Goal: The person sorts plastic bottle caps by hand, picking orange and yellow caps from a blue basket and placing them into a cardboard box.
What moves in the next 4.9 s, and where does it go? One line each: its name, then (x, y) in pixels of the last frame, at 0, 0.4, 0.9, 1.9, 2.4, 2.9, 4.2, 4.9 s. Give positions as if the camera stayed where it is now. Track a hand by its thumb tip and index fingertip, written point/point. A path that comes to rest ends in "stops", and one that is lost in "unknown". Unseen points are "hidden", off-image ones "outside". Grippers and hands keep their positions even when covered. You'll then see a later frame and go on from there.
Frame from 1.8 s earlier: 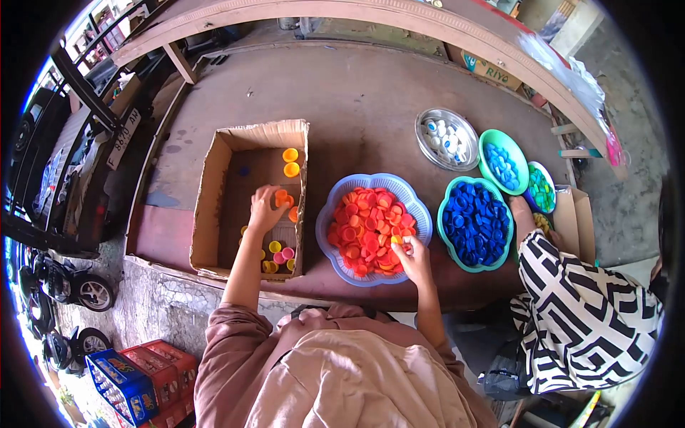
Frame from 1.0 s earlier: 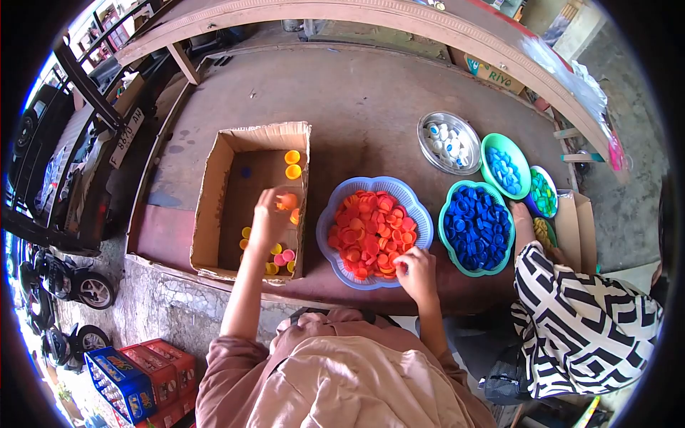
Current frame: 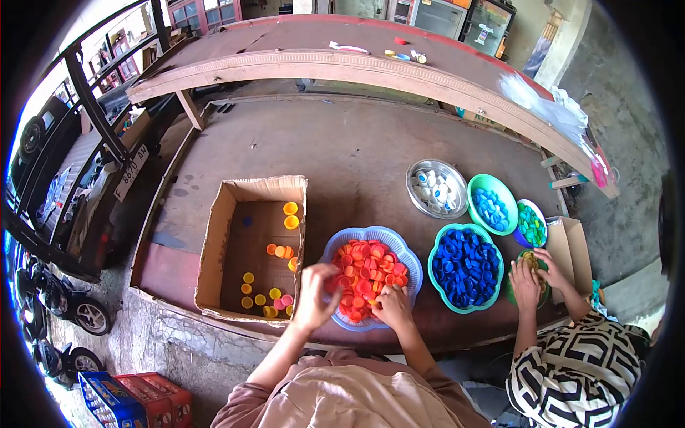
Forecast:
yellow-orange bottle cap: hidden (386, 290) (375, 287) (326, 256) (288, 212) stops
left hand: (339, 287)/(336, 270) (379, 302)/(385, 281) (376, 301)/(373, 279) (331, 269)/(323, 247) (292, 221)/(283, 199) (280, 211)/(259, 188) (308, 306)/(301, 293) (329, 314)/(326, 301)
right hand: (371, 308)/(378, 303) (385, 291)/(390, 286) (381, 294)/(387, 276) (385, 288)/(385, 284) (382, 299)/(387, 291) (362, 302)/(362, 280) (378, 276)/(378, 274) (341, 297)/(338, 286)

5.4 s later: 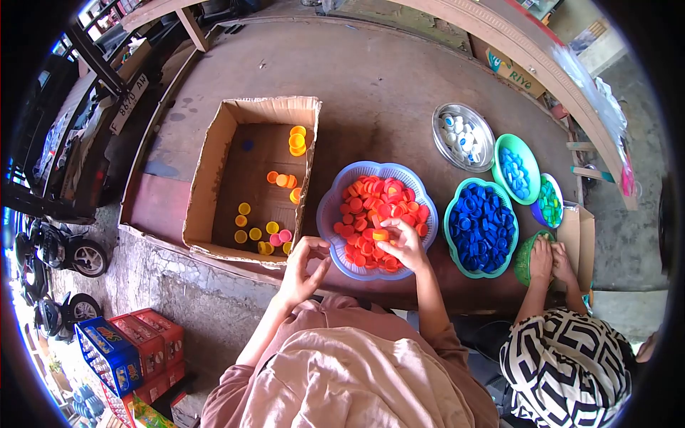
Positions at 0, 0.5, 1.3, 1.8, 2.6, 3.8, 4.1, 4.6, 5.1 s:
orange bottle cap: (381, 235) (373, 253) (267, 192) (281, 193) stops
orange bottle cap: hidden hidden hidden (379, 219) (302, 203) (292, 185) stops
orange bottle cap: hidden hidden hidden hidden hidden hidden (358, 226) (264, 189) (271, 191)
left hand: (328, 261)/(326, 245) (371, 264)/(363, 244) (270, 199)/(265, 188) (282, 200)/(272, 187) (306, 215)/(304, 196) (311, 199)/(303, 180) (355, 244)/(356, 216) (268, 196)/(264, 181) (268, 191)/(267, 170)
right hand: (378, 245)/(381, 226) (373, 263)/(372, 242) (377, 254)/(377, 239) (379, 225)/(384, 214) (365, 240)/(373, 222) (373, 222)/(375, 216) (365, 233)/(366, 226) (357, 225)/(370, 219) (366, 228)/(375, 214)

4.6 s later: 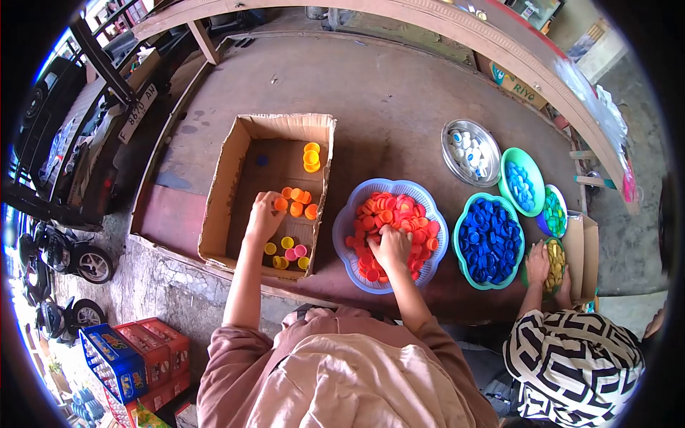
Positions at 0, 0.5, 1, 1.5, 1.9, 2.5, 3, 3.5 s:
orange bottle cap: hidden (383, 235) (332, 233) (283, 199) stops
orange bottle cap: hidden hidden hidden (414, 243) (408, 253) (365, 253) (285, 194) (288, 196)
left hand: (284, 212)/(281, 197) (283, 206)/(283, 186) (331, 245)/(328, 238) (285, 207)/(283, 198) (290, 204)/(286, 184) (365, 263)/(360, 244) (281, 200)/(285, 189) (283, 196)/(283, 175)
right hand: (370, 240)/(383, 234) (381, 244)/(390, 230) (360, 259)/(360, 248) (412, 242)/(413, 237) (403, 257)/(408, 247) (371, 269)/(381, 252) (392, 262)/(397, 248) (392, 250)/(396, 237)

